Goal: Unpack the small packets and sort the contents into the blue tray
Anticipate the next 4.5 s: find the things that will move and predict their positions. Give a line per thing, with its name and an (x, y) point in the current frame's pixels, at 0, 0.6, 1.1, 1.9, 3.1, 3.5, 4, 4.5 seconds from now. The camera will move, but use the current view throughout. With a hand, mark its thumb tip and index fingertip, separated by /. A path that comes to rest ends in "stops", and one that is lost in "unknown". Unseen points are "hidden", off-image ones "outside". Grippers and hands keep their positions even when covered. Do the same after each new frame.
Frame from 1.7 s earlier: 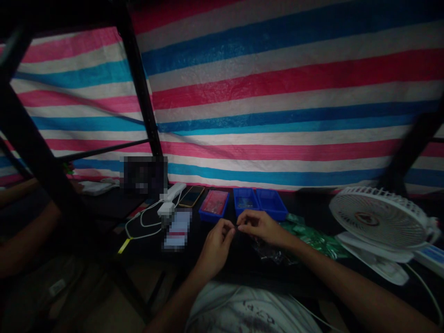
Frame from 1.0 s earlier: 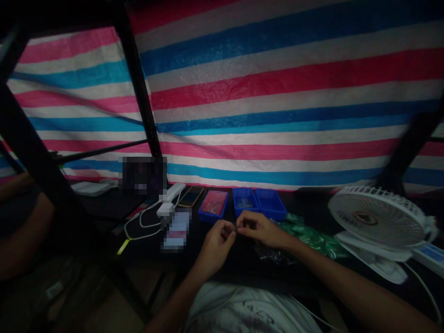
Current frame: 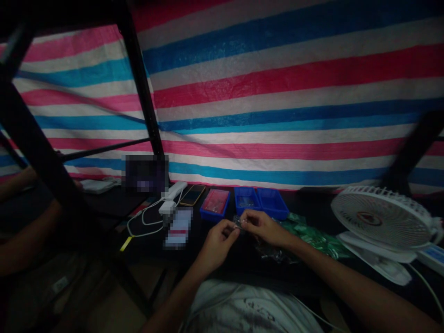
small clear plastic packet: (238, 223) (239, 224) (237, 230) (239, 229) (237, 225) (238, 223) (243, 212) (253, 201)
left hand: (239, 230)/(239, 231) (240, 228)/(240, 231) (237, 225)/(238, 229) (236, 226)/(236, 229) (236, 225)/(237, 225) (234, 223)/(235, 223) (232, 222)/(231, 216) (232, 222)/(232, 217)
right hand: (240, 225)/(244, 227) (241, 227)/(247, 229) (239, 233)/(242, 231) (239, 230)/(242, 228) (239, 224)/(240, 224) (243, 219)/(237, 221) (243, 217)/(245, 207) (255, 200)/(259, 201)

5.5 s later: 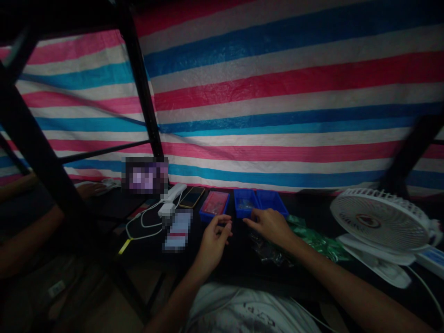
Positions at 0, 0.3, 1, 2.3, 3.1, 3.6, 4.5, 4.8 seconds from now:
small clear plastic packet: hidden hidden (246, 232) (239, 221) (238, 233) (237, 229) (241, 231) (239, 233)
left hand: (231, 224)/(231, 219) (231, 224)/(231, 219) (230, 224)/(230, 219) (234, 226)/(233, 220) (236, 228)/(237, 229) (236, 229)/(237, 233) (239, 233)/(238, 237) (238, 230)/(238, 233)
right hand: (246, 220)/(254, 223) (244, 236)/(249, 228) (251, 232)/(247, 232) (244, 215)/(247, 218) (240, 231)/(243, 230) stops

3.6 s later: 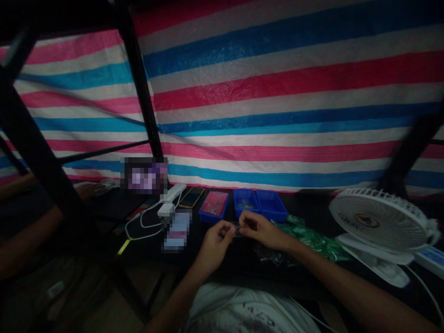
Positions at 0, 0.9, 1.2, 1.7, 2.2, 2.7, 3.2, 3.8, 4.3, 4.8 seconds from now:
left hand: (236, 229)/(236, 233) (239, 233)/(238, 237) (237, 230)/(237, 233) (235, 227)/(235, 230) (235, 226)/(236, 231) (232, 225)/(235, 222) (231, 225)/(232, 222) (234, 226)/(235, 226) (233, 225)/(232, 223) (237, 231)/(236, 228)
right hand: (238, 231)/(244, 229) (238, 231)/(240, 230) (238, 229)/(241, 228) (239, 225)/(242, 229) (238, 228)/(239, 227) (240, 221)/(237, 223) (241, 219)/(240, 216) (238, 229)/(236, 229) (245, 220)/(234, 219) (240, 224)/(235, 213)

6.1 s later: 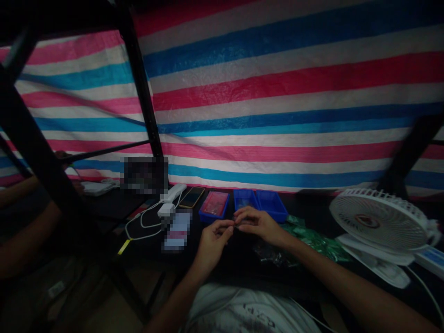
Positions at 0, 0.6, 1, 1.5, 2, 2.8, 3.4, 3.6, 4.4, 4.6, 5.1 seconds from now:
small clear plastic packet: (235, 225) (238, 217) (239, 217) (241, 217) (246, 204) hidden hidden hidden hidden hidden hidden
bunch of dark translucent plastic packets: (267, 253) (267, 253) (267, 253) (267, 253) (267, 253) (267, 253) (267, 253) (267, 253) (267, 253) (265, 251) (244, 233)
right hand: (240, 229)/(237, 224) (241, 221)/(236, 207) (242, 216)/(238, 216) (244, 211)/(240, 218) (251, 205)/(250, 205) (242, 224)/(240, 222) (242, 219)/(240, 220) (242, 218)/(243, 217) (247, 224)/(254, 228) (258, 247)/(265, 248) (244, 217)/(248, 222)

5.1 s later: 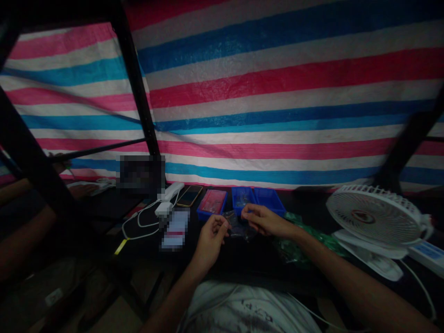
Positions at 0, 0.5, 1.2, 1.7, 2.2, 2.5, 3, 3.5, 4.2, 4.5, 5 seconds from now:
small clear plastic packet: (231, 219) (233, 223) (234, 219) (234, 211) (234, 222) (233, 222) (233, 224) (234, 224) (239, 213) (240, 206) (240, 209)
left hand: (229, 222)/(227, 226) (230, 222)/(229, 225) (229, 222)/(230, 218) (227, 222)/(225, 215) (228, 222)/(225, 215) (228, 223)/(225, 216) (233, 224)/(231, 228) (231, 222)/(231, 226) (230, 222)/(231, 221) stops
right hand: (243, 215)/(246, 220) (238, 214)/(235, 217) (237, 211)/(238, 215) (237, 211)/(236, 200) (236, 217)/(238, 216) (235, 220)/(233, 217) (235, 223)/(237, 223) (235, 220)/(234, 221) (240, 212)/(240, 208) (243, 208)/(244, 209) (242, 208)/(237, 203)

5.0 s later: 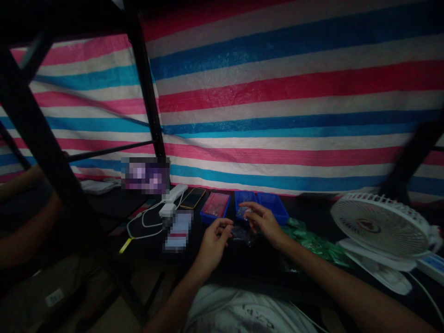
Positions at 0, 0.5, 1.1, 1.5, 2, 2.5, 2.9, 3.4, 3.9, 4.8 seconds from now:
small clear plastic packet: (243, 213) (243, 212) (245, 211) (245, 209) (246, 208) (246, 207) (248, 207) (247, 207) (249, 206) (251, 203)
right hand: (245, 213)/(240, 207) (245, 211)/(245, 213) (244, 214)/(244, 214) (248, 209)/(246, 211) (248, 207)/(246, 208) (247, 207)/(249, 208) (248, 208)/(249, 209) (249, 205)/(249, 208) (250, 207)/(251, 206) (252, 203)/(256, 204)

